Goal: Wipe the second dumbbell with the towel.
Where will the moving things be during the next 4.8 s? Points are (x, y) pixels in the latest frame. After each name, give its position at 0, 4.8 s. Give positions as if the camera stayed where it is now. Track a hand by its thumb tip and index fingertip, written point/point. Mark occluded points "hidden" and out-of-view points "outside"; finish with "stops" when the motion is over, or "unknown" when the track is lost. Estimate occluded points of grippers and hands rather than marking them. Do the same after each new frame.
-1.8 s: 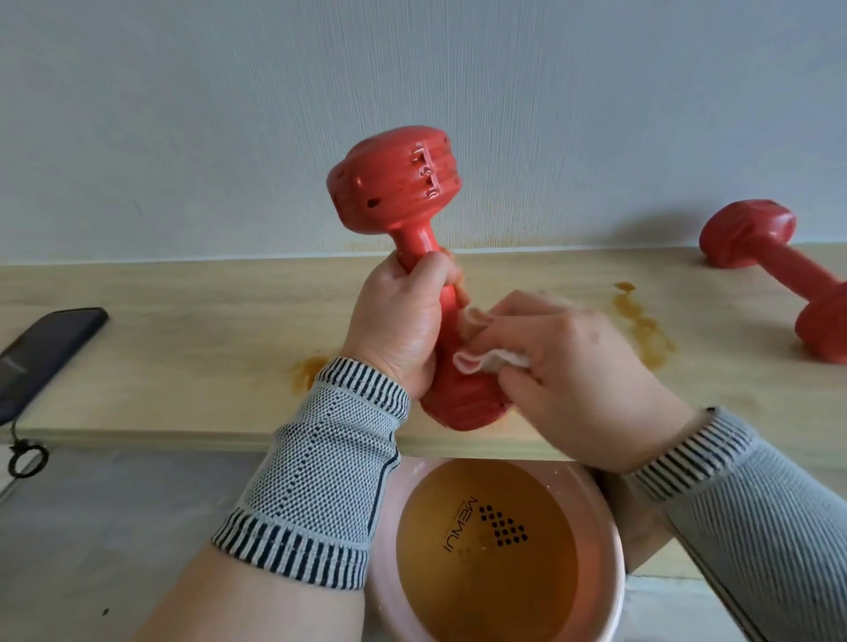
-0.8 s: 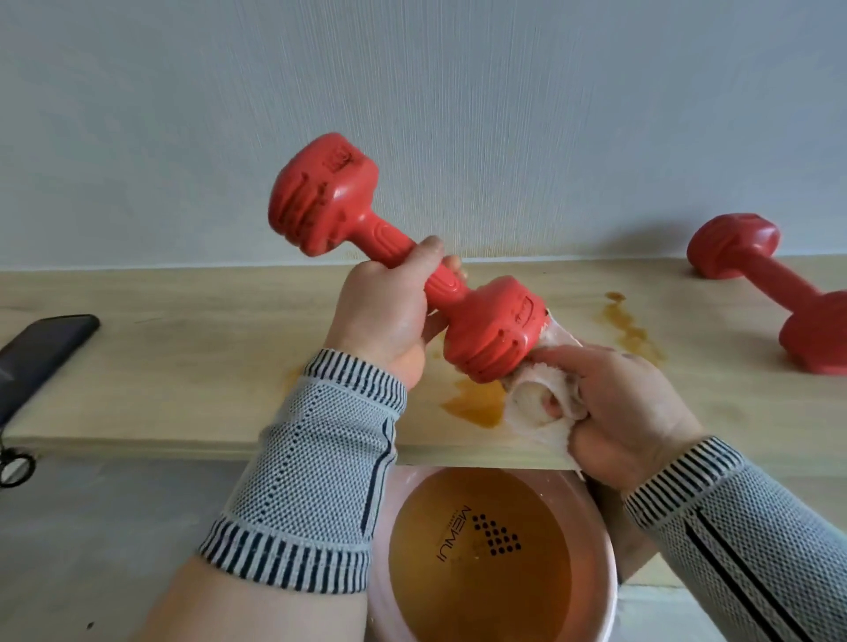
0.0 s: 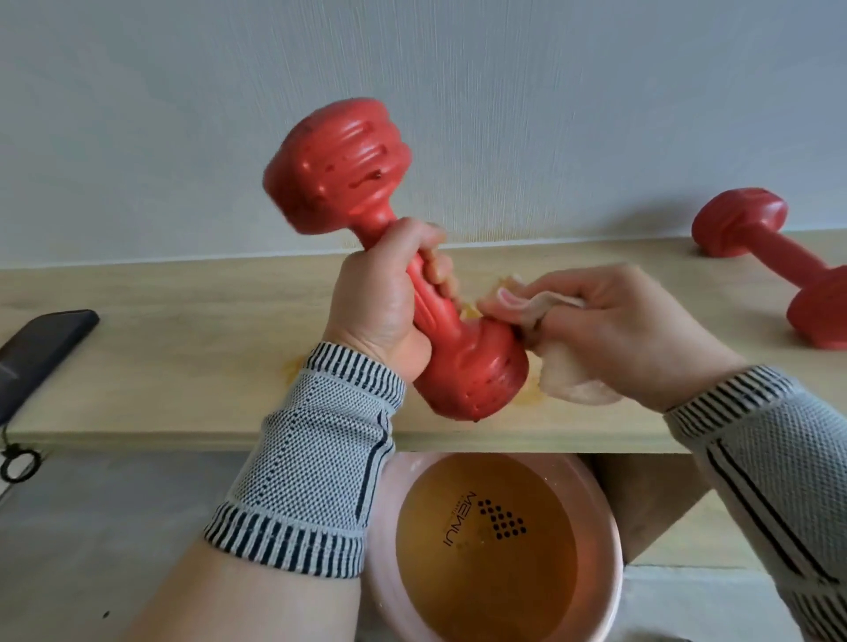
red dumbbell: (404, 265) (370, 275)
white and pink towel: (559, 347) (656, 382)
left hand: (443, 229)/(427, 252) (385, 237)/(393, 259)
right hand: (495, 301)/(501, 329) (662, 304)/(642, 333)

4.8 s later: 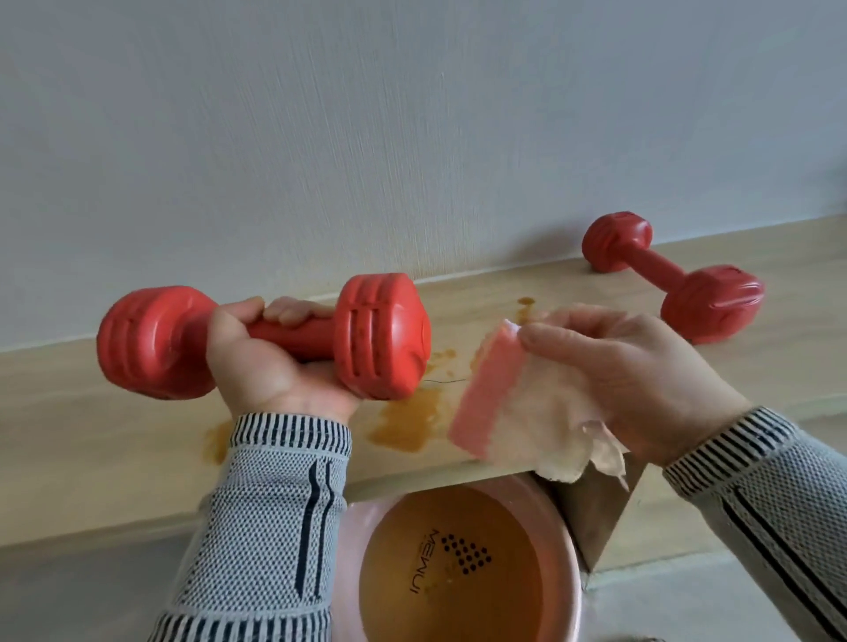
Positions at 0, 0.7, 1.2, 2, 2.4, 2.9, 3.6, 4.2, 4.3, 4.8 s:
red dumbbell: (267, 338) (291, 350) (314, 352) (302, 336) (294, 330) (305, 330) (300, 338) (298, 340) (309, 341) (300, 338)
white and pink towel: (532, 404) (475, 417) (465, 428) (467, 433) (459, 433) (488, 428) (473, 437) (499, 422) (495, 437) (480, 435)
left hand: (283, 298)/(284, 321) (308, 304)/(301, 321) (328, 307)/(324, 327) (315, 289)/(309, 311) (310, 292)/(304, 313) (316, 283)/(336, 334) (312, 302)/(335, 334) (298, 290)/(324, 332) (311, 290)/(343, 346) (300, 294)/(323, 328)
right hand: (520, 335)/(520, 360) (470, 369)/(461, 374) (444, 395)/(464, 363) (452, 365)/(457, 357) (454, 377)/(446, 370) (467, 329)/(470, 357) (456, 360)/(470, 368) (495, 310)/(516, 330) (477, 314)/(498, 334) (443, 357)/(463, 361)

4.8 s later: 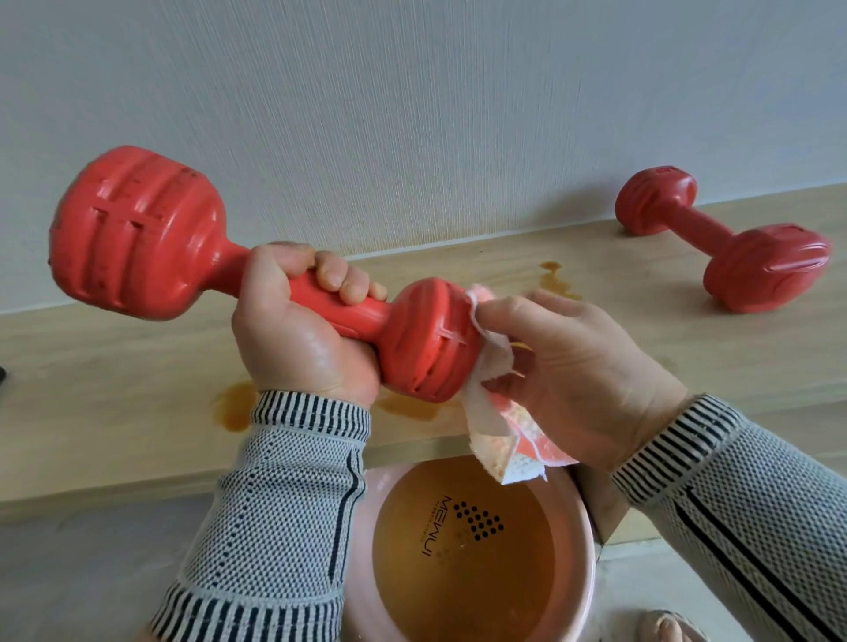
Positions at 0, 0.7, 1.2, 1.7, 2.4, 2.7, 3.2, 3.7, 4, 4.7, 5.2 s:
red dumbbell: (304, 294) (317, 296) (306, 291) (325, 296) (337, 293) (336, 294) (326, 288) (330, 295) stops
white and pink towel: (500, 404) (496, 404) (511, 405) (500, 414) (504, 410) (499, 413) (495, 403) (495, 405) (494, 411) (488, 413) (485, 416)
left hand: (305, 247)/(327, 280) (332, 255)/(324, 271) (324, 250)/(313, 265) (343, 256)/(335, 275) (364, 259)/(351, 259) (357, 264)/(346, 265) (344, 246)/(338, 268) (353, 255)/(347, 279) (358, 257)/(350, 273) (350, 251)/(345, 276) (347, 256)/(341, 275)
right hand: (461, 317)/(483, 323) (464, 322)/(447, 325) (495, 346)/(491, 333) (470, 344)/(440, 338) (468, 318)/(460, 320) (469, 348)/(437, 358) (463, 339)/(463, 311) (464, 315)/(440, 325) (463, 330)/(435, 343) (450, 335)/(429, 344) (455, 345)/(426, 350)

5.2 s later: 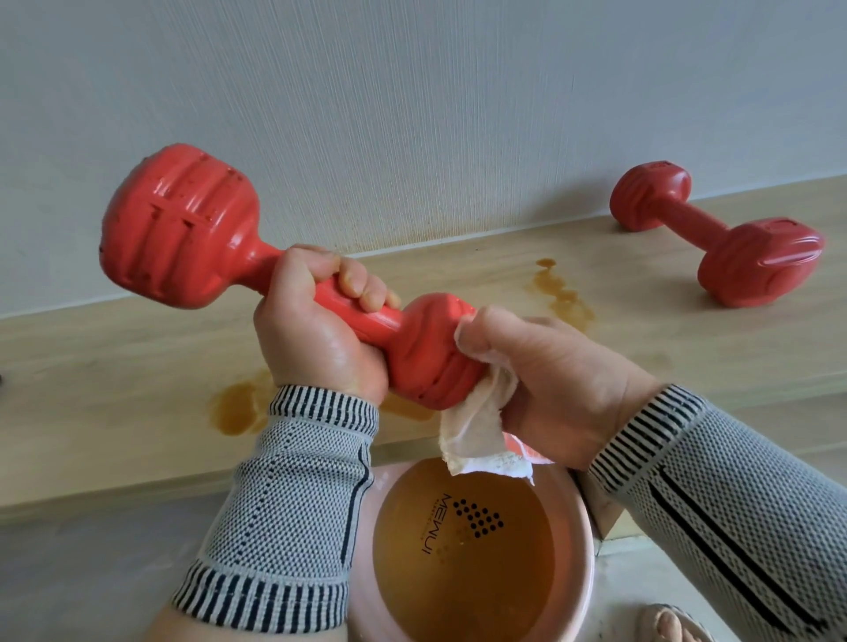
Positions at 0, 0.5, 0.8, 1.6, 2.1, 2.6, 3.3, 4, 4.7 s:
red dumbbell: (322, 295) (307, 291) (313, 295) (326, 298) (335, 298) (322, 305) (331, 308) (308, 317) (311, 319)
white and pink towel: (480, 414) (487, 403) (483, 400) (479, 402) (470, 408) (463, 415) (474, 407) (467, 408) (474, 402)
left hand: (340, 256)/(333, 276) (312, 243)/(330, 271) (324, 248)/(317, 267) (333, 247)/(329, 260) (340, 251)/(335, 264) (329, 259)/(323, 272) (344, 265)/(335, 277) (317, 269)/(307, 287) (320, 272)/(308, 291)
right hand: (449, 343)/(421, 349) (447, 323)/(421, 329) (472, 293)/(448, 311) (457, 312)/(464, 317) (442, 331)/(435, 339) (422, 340)/(449, 325) (446, 301)/(458, 319) (420, 348)/(445, 324) (426, 346)/(452, 321)

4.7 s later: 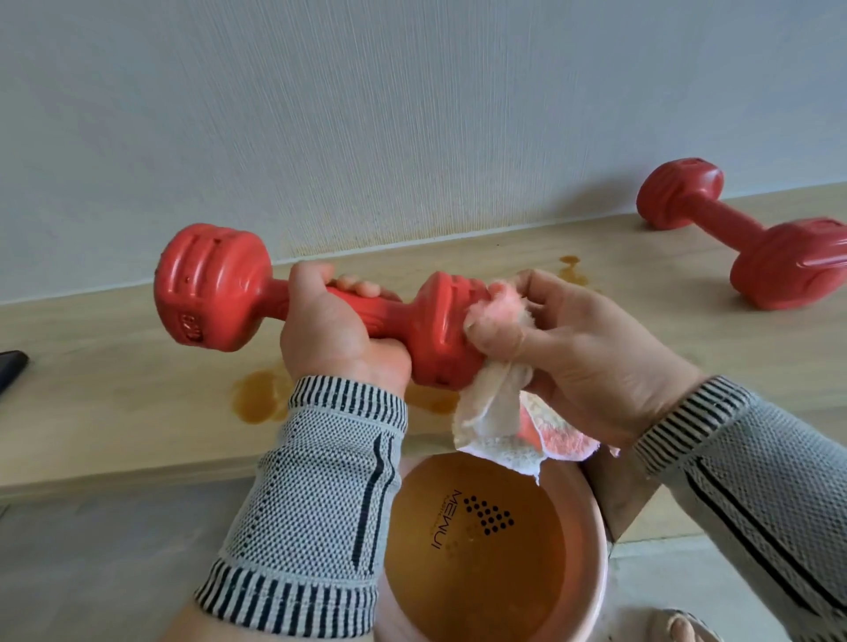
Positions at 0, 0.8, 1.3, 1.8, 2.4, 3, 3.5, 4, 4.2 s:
red dumbbell: (337, 308) (345, 303) (349, 307) (373, 273) (356, 283) (358, 281) (364, 277) (350, 272) (358, 270)
white and pink towel: (503, 397) (496, 406) (496, 405) (527, 391) (504, 395) (501, 396) (496, 390) (488, 384) (484, 381)
left hand: (347, 262)/(336, 280) (358, 256)/(350, 274) (360, 260)/(353, 279) (382, 233)/(381, 234) (349, 238)/(360, 252) (351, 237)/(360, 250) (358, 232)/(366, 244) (347, 227)/(354, 237) (356, 227)/(363, 239)
right hand: (457, 338)/(480, 314) (466, 344)/(488, 316) (440, 333)/(490, 309) (500, 294)/(507, 291) (472, 327)/(470, 333) (476, 325)/(464, 335) (481, 299)/(477, 332) (484, 293)/(473, 328) (479, 285)/(471, 317)

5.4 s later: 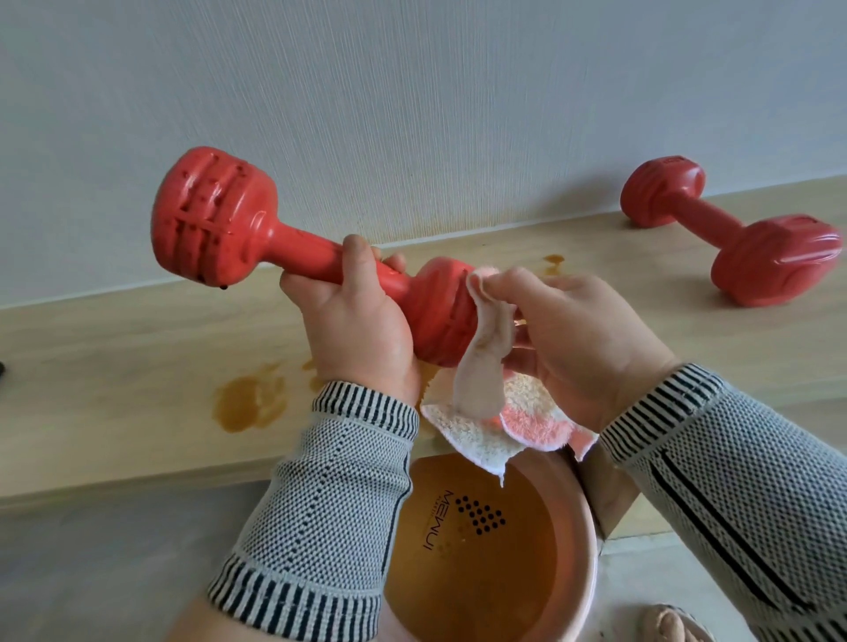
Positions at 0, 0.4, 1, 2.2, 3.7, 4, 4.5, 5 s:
red dumbbell: (337, 263) (341, 268) (333, 265) (342, 263) (356, 262) (346, 264) (340, 267) (348, 272)
white and pink towel: (490, 387) (493, 388) (473, 397) (471, 398) (487, 400) (470, 405) (470, 401) (476, 390)
left hand: (350, 236)/(338, 244) (353, 239)/(346, 248) (348, 240)/(334, 248) (355, 233)/(343, 243) (386, 238)/(369, 241) (373, 236)/(357, 243) (365, 238)/(349, 242) (372, 238)/(362, 240)
right hand: (483, 278)/(470, 317) (480, 284)/(475, 317) (445, 316)/(460, 305) (448, 315)/(474, 299) (475, 306)/(471, 303) (458, 308)/(456, 326) (446, 316)/(457, 312) (465, 284)/(471, 300)

